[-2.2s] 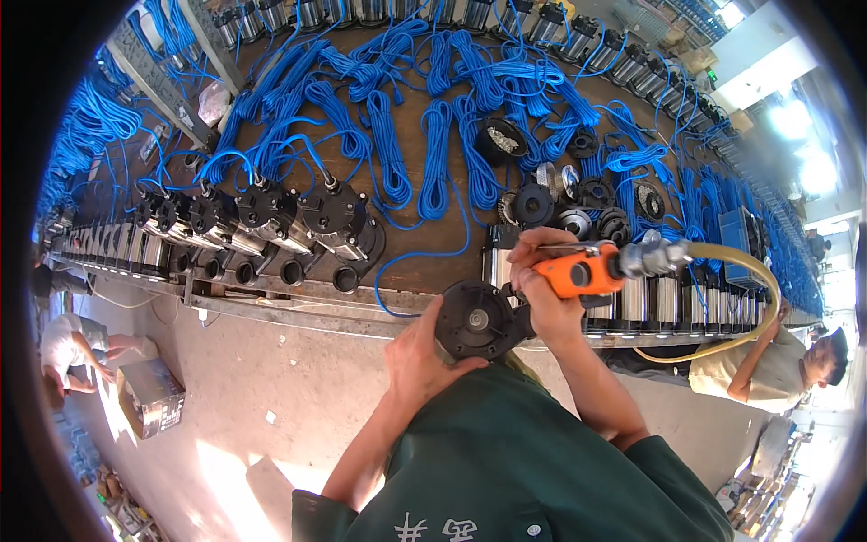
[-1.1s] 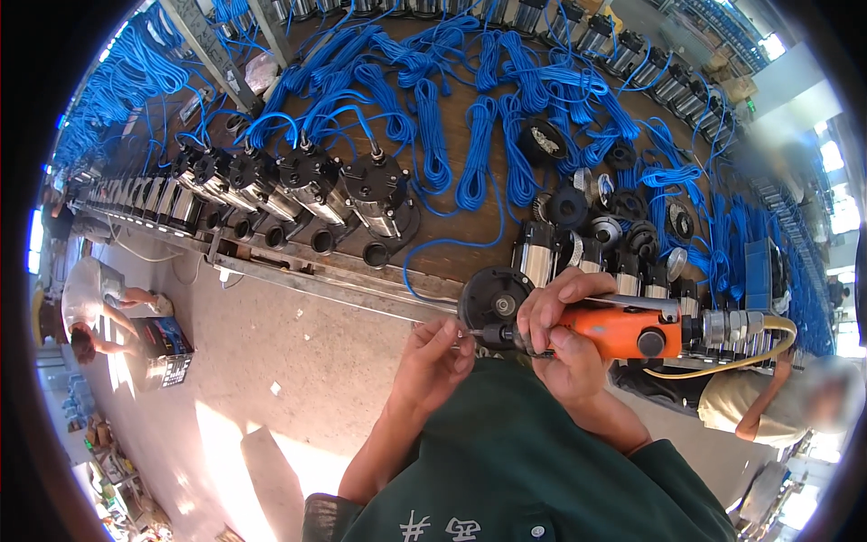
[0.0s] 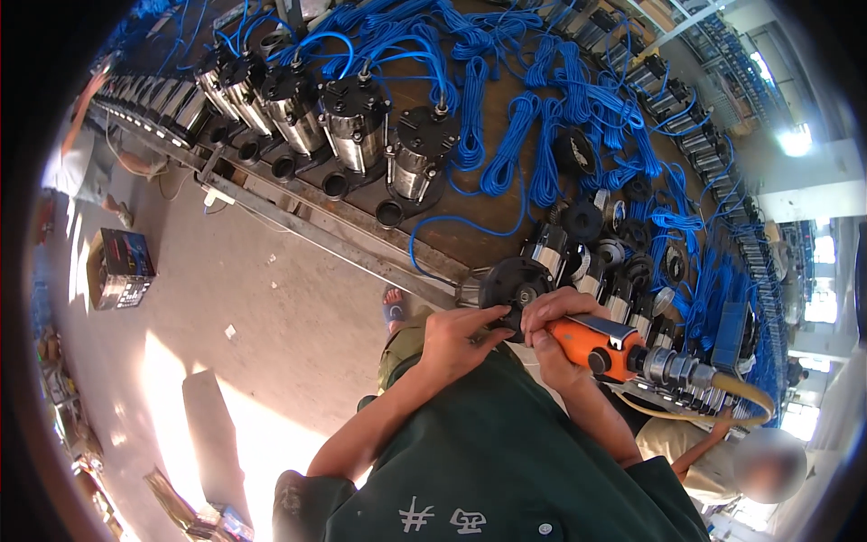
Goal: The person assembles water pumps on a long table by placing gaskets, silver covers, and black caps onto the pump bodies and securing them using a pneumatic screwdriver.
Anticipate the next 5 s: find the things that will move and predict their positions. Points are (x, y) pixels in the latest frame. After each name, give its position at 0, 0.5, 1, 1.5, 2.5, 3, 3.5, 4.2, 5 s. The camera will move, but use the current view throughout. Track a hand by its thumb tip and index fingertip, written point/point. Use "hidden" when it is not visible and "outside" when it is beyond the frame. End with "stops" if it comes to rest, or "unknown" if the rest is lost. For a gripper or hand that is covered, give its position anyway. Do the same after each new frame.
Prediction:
orange pneumatic screwdriver: (599, 346) (623, 352) (673, 339) (669, 334) (621, 282) (601, 282) (679, 342) (695, 332) (688, 344)
steel and black water pump: (511, 291) (511, 291) (511, 291) (511, 291) (527, 300) (536, 301) stops
left hand: (506, 334)/(504, 309) (440, 300)/(444, 292) (485, 275)/(505, 268) (502, 272)/(520, 264) (520, 252)/(517, 260) (445, 237)/(451, 242) (465, 240)/(477, 232) (533, 264)/(540, 278) (539, 271)/(540, 286)
right hand: (535, 331)/(547, 314) (562, 333)/(576, 301) (624, 323)/(643, 289) (620, 314)/(640, 286) (568, 261)/(585, 239) (564, 261)/(574, 232) (638, 313)/(663, 296) (658, 315)/(677, 292) (650, 332)/(666, 303)

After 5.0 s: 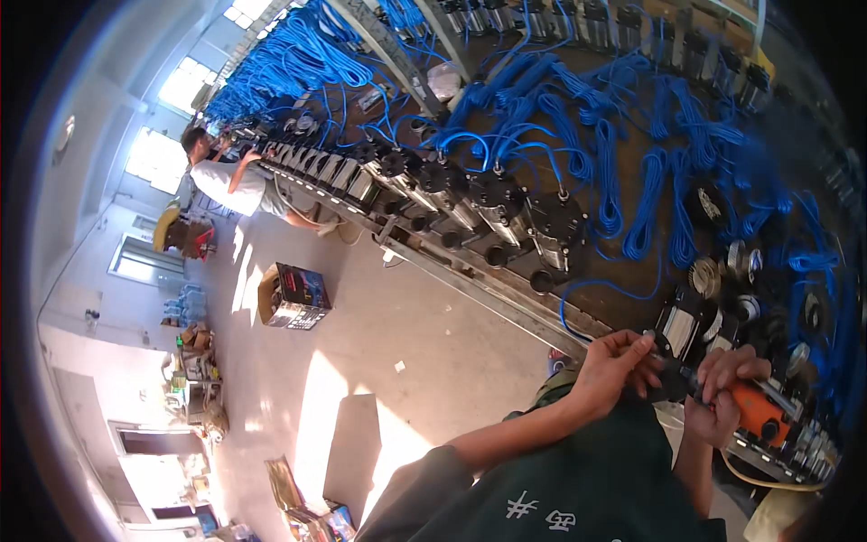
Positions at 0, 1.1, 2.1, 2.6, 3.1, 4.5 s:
orange pneumatic screwdriver: (759, 412) (713, 434) (738, 407) (735, 393) (732, 393) (691, 367)
left hand: (648, 336)/(651, 349) (631, 407)/(638, 386) (591, 349)/(606, 353) (603, 346)/(616, 352) (606, 351)/(611, 356) (626, 363)/(623, 333)
right hand: (724, 398)/(743, 369) (671, 418)/(688, 400) (690, 389)/(713, 366) (685, 378)/(708, 352) (685, 380)/(705, 353) (645, 353)/(655, 334)

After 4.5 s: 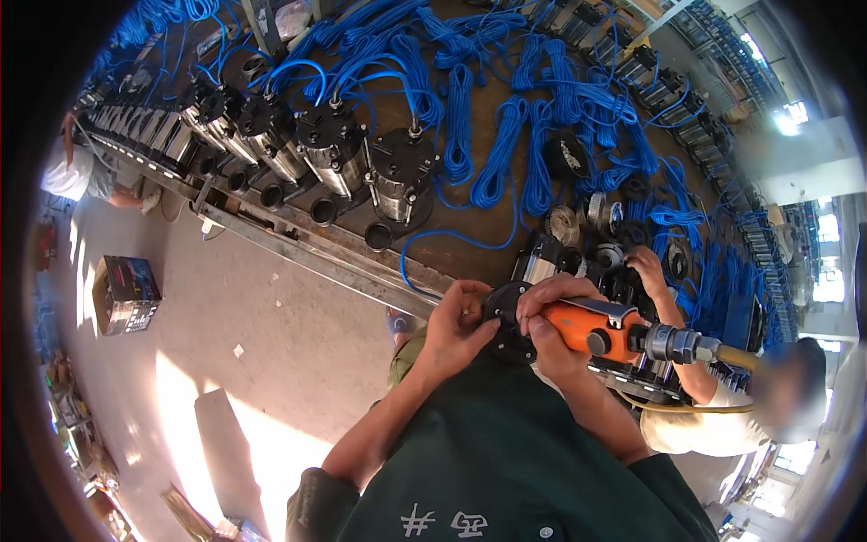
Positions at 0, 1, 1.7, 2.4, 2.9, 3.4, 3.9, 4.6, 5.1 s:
orange pneumatic screwdriver: (593, 329) (657, 338) (675, 339) (640, 350) (630, 341) (624, 357) (625, 384) (626, 385) (632, 384)
steel and black water pump: (507, 321) (534, 326) (534, 326) (546, 337) (556, 333) stops
round silver cover: (600, 213) (600, 213) (600, 213) (600, 213) (600, 213) (600, 213) (600, 213) (600, 213) (623, 221)
left hand: (494, 324)/(486, 291) (543, 263)/(543, 263) (571, 280)/(569, 289) (559, 333)/(561, 323) (537, 284)/(525, 281) (585, 192)/(589, 191) (578, 155)/(574, 153) (569, 155)/(572, 154) (603, 214)/(618, 208)
right hand: (532, 317)/(543, 295) (622, 325)/(637, 305) (655, 320)/(669, 303) (615, 335)/(629, 320) (603, 325)/(614, 314) (609, 341)/(616, 324) (610, 357)/(626, 342) stops

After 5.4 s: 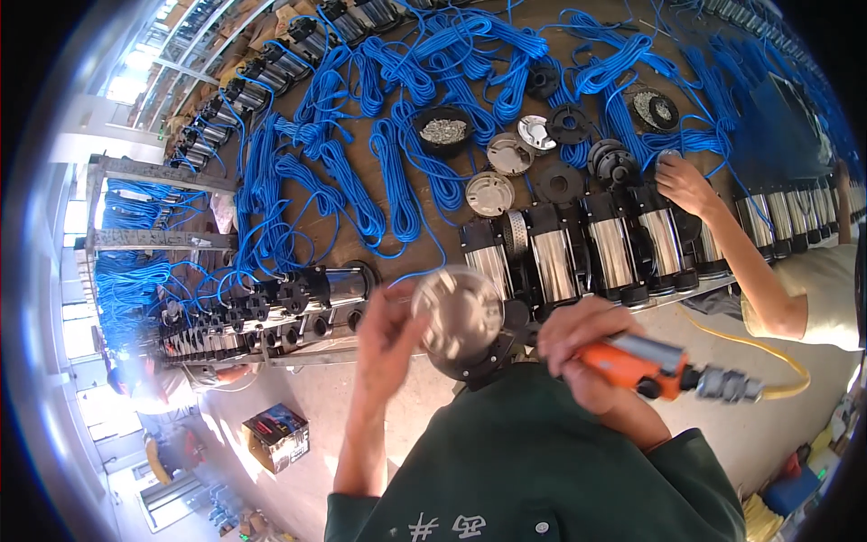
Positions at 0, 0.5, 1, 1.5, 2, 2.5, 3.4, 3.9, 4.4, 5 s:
orange pneumatic screwdriver: (633, 366) (652, 323) (643, 321) (665, 352) (680, 345) (676, 344) (640, 343) (634, 316) (608, 352) (575, 360)
round silver cover: (457, 313) (474, 348) stops
small silver screws: hidden hidden hidden hidden (421, 127) (425, 132) (452, 275) (459, 289) hidden hidden
left hand: (425, 309)/(410, 280) (486, 373)/(442, 323) (483, 375)/(440, 317) (444, 135)/(448, 129) (421, 124)/(425, 118) (415, 125)/(422, 125) (441, 267)/(455, 277) (446, 279)/(452, 297) (499, 367)/(507, 344) (483, 378)/(441, 316)
right hand: (559, 362)/(575, 335) (599, 326)/(613, 297) (595, 325)/(609, 297) (628, 346)/(635, 329) (652, 336)/(656, 326) (643, 339)/(647, 319) (563, 330)/(587, 284) (562, 319)/(578, 273) (555, 353)/(568, 331) (521, 357)/(522, 343)

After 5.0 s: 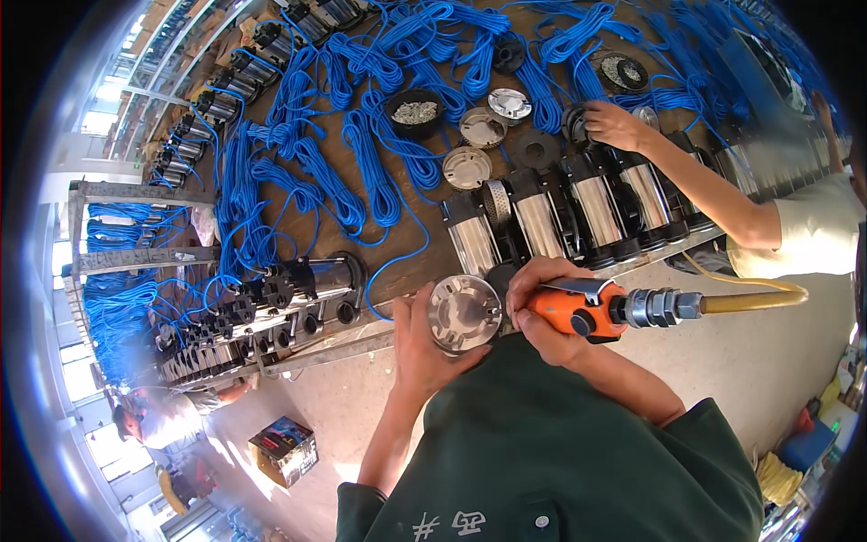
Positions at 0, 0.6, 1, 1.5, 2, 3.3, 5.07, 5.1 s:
orange pneumatic screwdriver: (578, 309) (567, 312) (586, 301) (581, 299) (587, 290) (532, 255) (544, 333) (561, 341)
steel and black water pump: (466, 314) (465, 317) (460, 315) (460, 315) (460, 315) (460, 315) (449, 322) (452, 323)
small silver screws: hidden hidden hidden (411, 316) (434, 313) hidden hidden hidden
left hand: (481, 348)/(430, 285) (482, 347)/(430, 287) (410, 326)/(388, 304) (384, 317)/(399, 306) (412, 308)/(431, 307) (381, 293)/(390, 283) (477, 351)/(420, 304) (480, 350)/(420, 301)
right hand: (520, 312)/(520, 296) (510, 313)/(508, 297) (516, 312)/(515, 283) (487, 319)/(494, 280) (496, 311)/(505, 270) (464, 281)/(461, 247) (472, 358)/(454, 336) (485, 363)/(471, 333)

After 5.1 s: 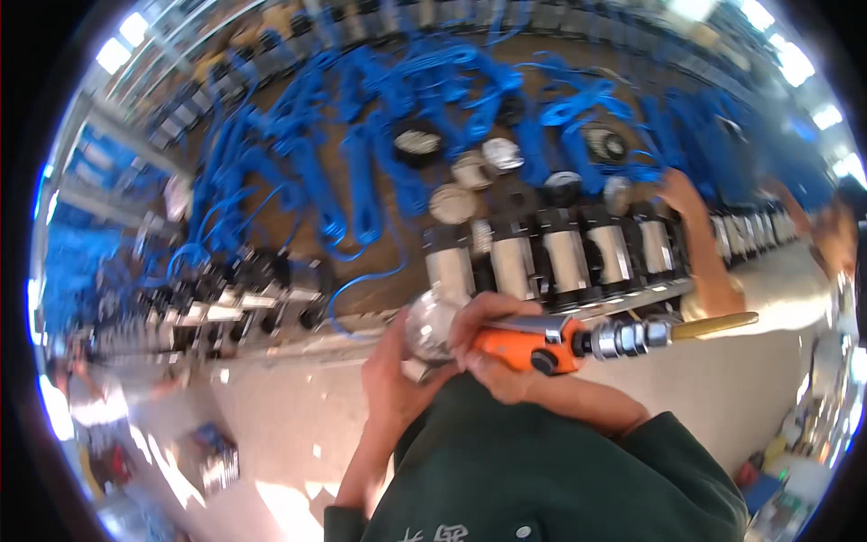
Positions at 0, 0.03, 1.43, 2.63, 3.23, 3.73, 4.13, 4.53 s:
orange pneumatic screwdriver: (531, 344) (552, 348) (587, 238) stops
steel and black water pump: (436, 329) (438, 331) (365, 294) (334, 273) stops
round silver cover: (435, 325) (437, 327) (345, 372) hidden hidden hidden hidden hidden
steel and black water pump: (448, 266) (448, 266) (448, 266) (431, 299) (490, 363) (501, 329) (481, 335) (480, 327)
left hand: (455, 364)/(410, 308) (457, 363)/(412, 306) (379, 390)/(318, 362) (387, 305)/(423, 305) (410, 342)/(421, 348) (430, 322)/(433, 326) (425, 305)/(420, 299) (429, 330)/(420, 318)
right hand: (470, 356)/(459, 331) (486, 358)/(480, 327) (369, 267)/(366, 262) (432, 314)/(443, 306) (534, 329)/(533, 335) (534, 298)/(528, 302) (528, 273)/(531, 274) (558, 191)/(556, 174)

